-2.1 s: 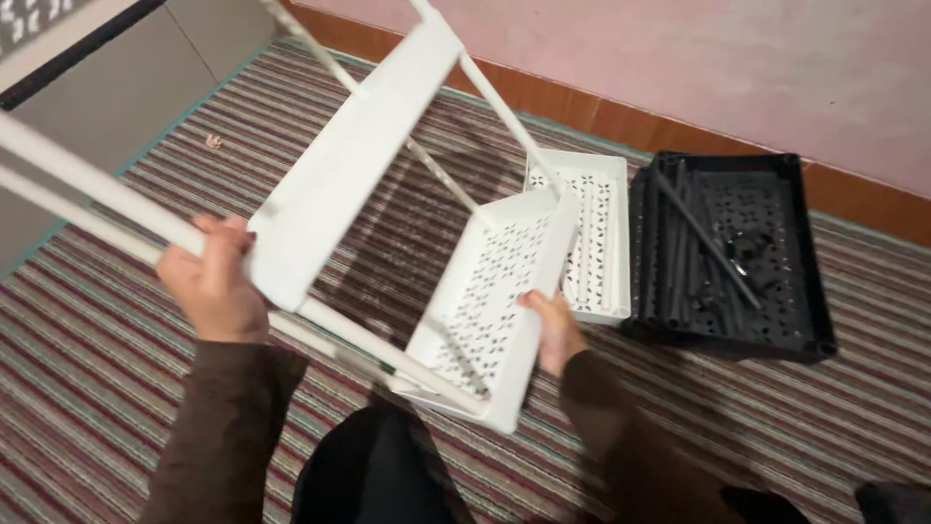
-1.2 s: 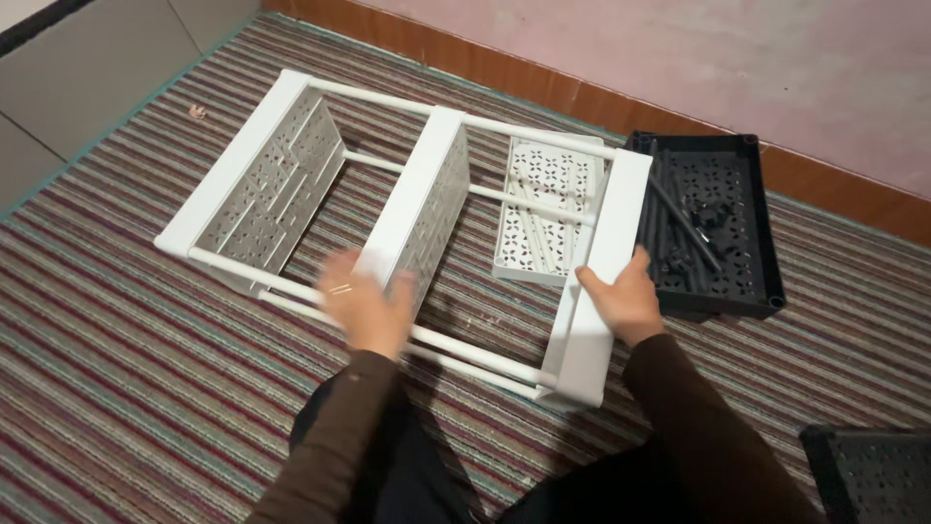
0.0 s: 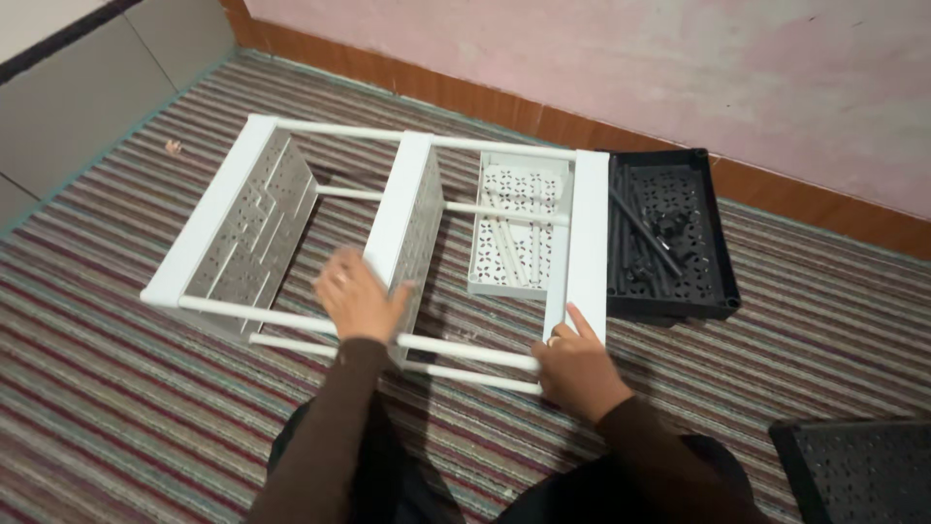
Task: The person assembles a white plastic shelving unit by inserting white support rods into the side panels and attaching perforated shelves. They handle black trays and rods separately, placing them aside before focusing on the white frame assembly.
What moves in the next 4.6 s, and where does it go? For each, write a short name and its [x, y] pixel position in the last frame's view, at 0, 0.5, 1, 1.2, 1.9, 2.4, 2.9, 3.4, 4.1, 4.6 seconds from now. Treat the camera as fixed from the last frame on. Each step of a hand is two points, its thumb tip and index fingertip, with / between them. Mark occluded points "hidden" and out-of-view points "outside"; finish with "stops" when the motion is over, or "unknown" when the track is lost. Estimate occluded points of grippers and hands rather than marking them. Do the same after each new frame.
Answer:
white two-tier shelf rack: [313, 233] [281, 219] [248, 223] [208, 234] [205, 227] stops
white perforated shelf tray: [579, 269] [590, 316] [577, 275] [559, 278] [513, 271] [457, 269] [430, 299] [404, 251] [391, 247] [342, 247]
white support rod: [468, 352] [450, 391] [448, 300] [489, 251] [646, 140] [595, 182] [568, 256] [547, 253] [523, 250] [550, 253]
white support rod: [503, 147] [513, 175] [523, 130] [541, 115] [467, 91] [453, 69] [477, 123] [491, 111] [491, 103] [458, 147]
white support rod: [505, 214] [499, 234] [490, 204] [474, 181] [519, 149] [462, 191] [490, 239] [488, 235] [472, 244] [460, 251]
white support rod: [473, 378] [450, 415] [430, 359] [409, 316] [628, 156] [582, 245] [537, 331] [530, 322] [522, 354] [461, 350]
left hand: [410, 278]/[350, 249] [331, 289]/[304, 258] [315, 283]/[275, 268] [299, 270]/[245, 252] [449, 175]/[437, 184] [423, 131]/[404, 142] [434, 170]/[422, 166] [441, 319]/[439, 276] [395, 280]/[397, 256] [341, 320]/[362, 269]
right hand: [537, 364]/[538, 356] [504, 414]/[532, 403] [496, 340]/[532, 346] [538, 306]/[536, 297] [607, 208]/[588, 246] [576, 191]/[556, 221] [520, 317]/[552, 269] [466, 272]/[531, 270] [450, 279]/[509, 269] [548, 255]/[556, 267]

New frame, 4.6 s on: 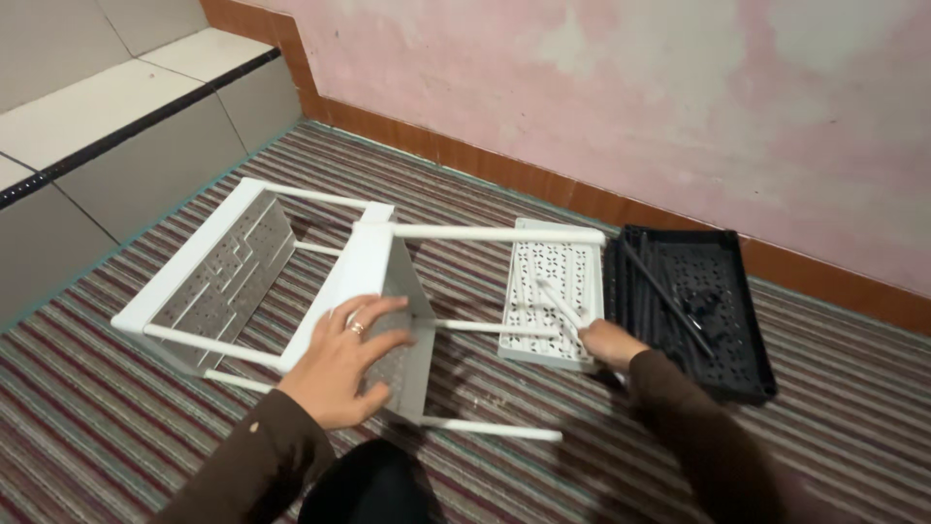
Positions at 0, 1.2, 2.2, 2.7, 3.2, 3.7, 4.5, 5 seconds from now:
white perforated shelf tray: [386, 320] [399, 336] [400, 337] [406, 352] [367, 348] [382, 337] [378, 369] [363, 370]
white support rod: [498, 234] [509, 241] [517, 263] [540, 279] [569, 287] hidden hidden hidden
white support rod: [495, 329] [509, 336] [513, 351] [524, 367] [514, 339] [535, 389] [541, 402] [554, 364]
white support rod: [492, 429] [508, 438] [495, 455] [501, 475] [496, 445] [453, 463] [455, 495] [519, 494]
left hand: [378, 390]/[402, 342] [401, 258]/[397, 224] [402, 259]/[408, 232] [412, 268]/[423, 240] [353, 272]/[361, 244] [373, 268]/[390, 242] [355, 281]/[369, 253] [309, 283]/[323, 255]
right hand: [577, 331]/[585, 342] [468, 252]/[498, 240] [481, 265]/[519, 258] [503, 289]/[540, 284] [578, 312]/[582, 295] [520, 367]/[536, 394] [535, 393]/[548, 415] [548, 371]/[562, 373]

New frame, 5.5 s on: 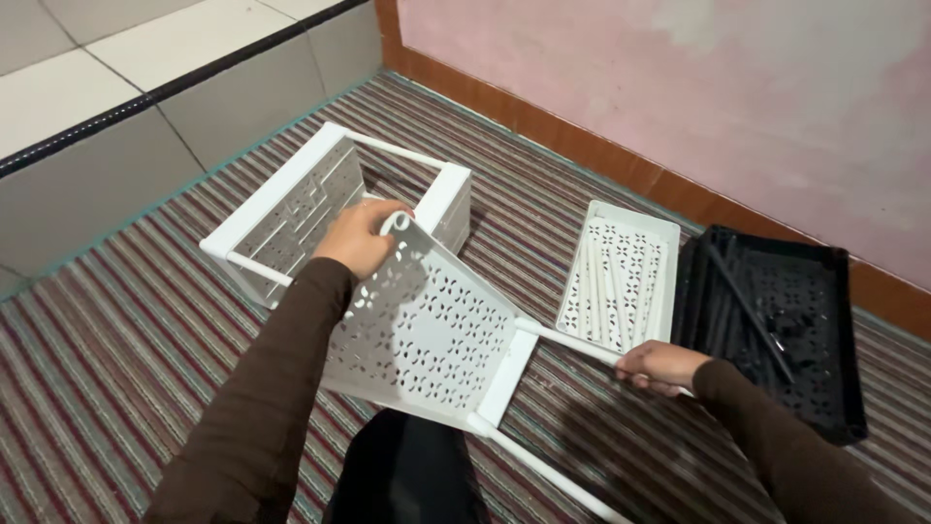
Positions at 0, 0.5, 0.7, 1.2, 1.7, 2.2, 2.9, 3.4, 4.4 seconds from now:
white perforated shelf tray: [425, 327] [420, 330] [422, 328] [449, 323] [449, 326] [429, 319] [429, 303] [416, 288] [440, 314]
white support rod: [614, 360] [614, 328] [649, 304] hidden hidden hidden hidden hidden hidden
white support rod: [560, 480] [587, 447] [582, 434] [587, 439] [599, 436] [595, 437] [584, 429] [575, 394] [631, 326]
left hand: [386, 243]/[404, 217] [373, 245]/[385, 218] [376, 249]/[383, 220] [399, 245]/[411, 219] [402, 237]/[410, 213] [361, 228]/[374, 202] [363, 219]/[378, 190] [347, 196]/[356, 168] [346, 264]/[340, 240]
right hand: [615, 367]/[627, 385] [644, 337]/[654, 326] [654, 316]/[653, 319] [558, 424]/[573, 461] [576, 437]/[588, 432] [569, 433]/[591, 447] [573, 427]/[594, 445] [580, 402]/[592, 400] [633, 343]/[635, 343]

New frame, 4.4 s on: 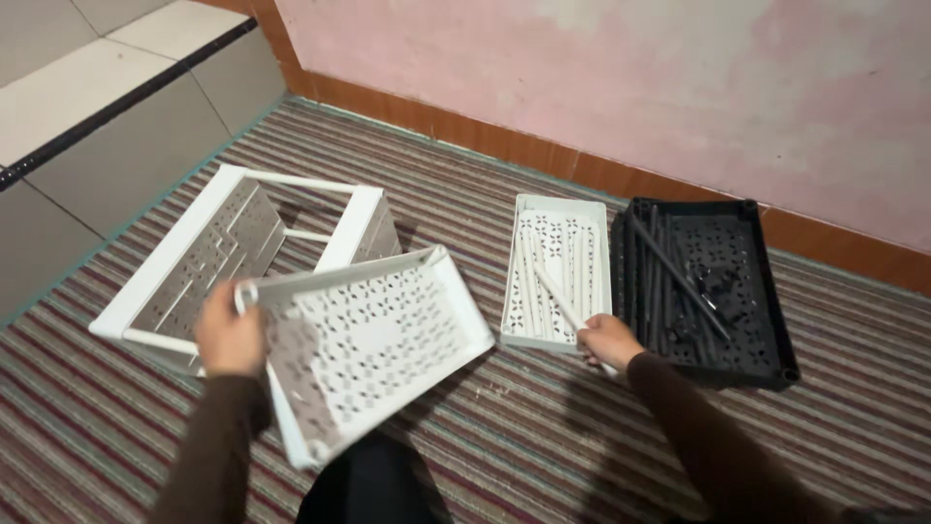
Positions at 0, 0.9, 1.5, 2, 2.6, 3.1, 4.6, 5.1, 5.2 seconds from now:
white two-tier shelf rack: [250, 277] [250, 277] [250, 277] [250, 277] [250, 277] [250, 277] [257, 278] [348, 258] [367, 256]
white perforated shelf tray: [370, 342] [451, 343] [430, 354] [473, 283] [525, 277] [524, 274] [535, 262] stops
white perforated tray holding rods: [557, 272] [563, 261] [554, 165] [550, 189] [542, 255] [536, 254] [524, 250] stops
left hand: [255, 308]/[246, 283] [372, 417]/[365, 405] [328, 412]/[321, 411] [423, 341]/[407, 337] [468, 331]/[478, 339] [503, 339]/[491, 322] [339, 295]/[301, 293] [456, 323]/[441, 318] [458, 332]/[443, 326]
right hand: [577, 334]/[580, 333] [561, 328]/[567, 325] [607, 246]/[597, 238] [592, 274]/[580, 270] [573, 344]/[560, 343] [565, 345]/[550, 345] [481, 324]/[480, 329] [390, 324]/[399, 297] [372, 346]/[381, 311]

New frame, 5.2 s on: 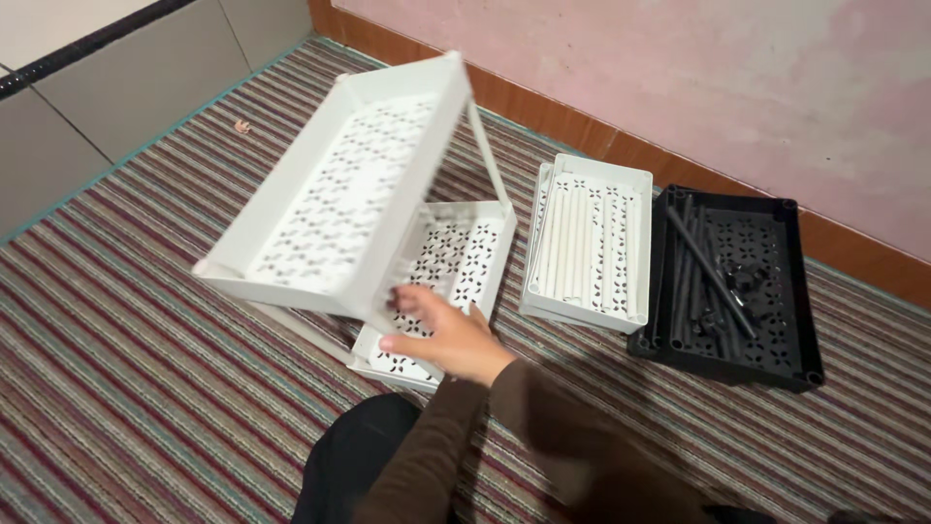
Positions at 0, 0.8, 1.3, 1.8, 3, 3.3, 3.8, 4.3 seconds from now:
white two-tier shelf rack: [381, 226] [451, 242] [475, 232] [482, 230] [480, 217] [468, 213] [493, 236] [472, 276]
left hand: [473, 318]/[457, 309] [474, 352]/[463, 323] [392, 312]/[389, 289] [393, 307]/[391, 277] [552, 335]/[548, 321] [550, 317]/[544, 316] [365, 301]/[357, 286] [413, 275]/[412, 256]
right hand: [391, 335]/[401, 294] [511, 344]/[517, 307] [379, 335]/[332, 267] [376, 309]/[365, 287] [531, 329]/[516, 259] [527, 309]/[519, 267] [573, 340]/[551, 298] [613, 289]/[593, 272]

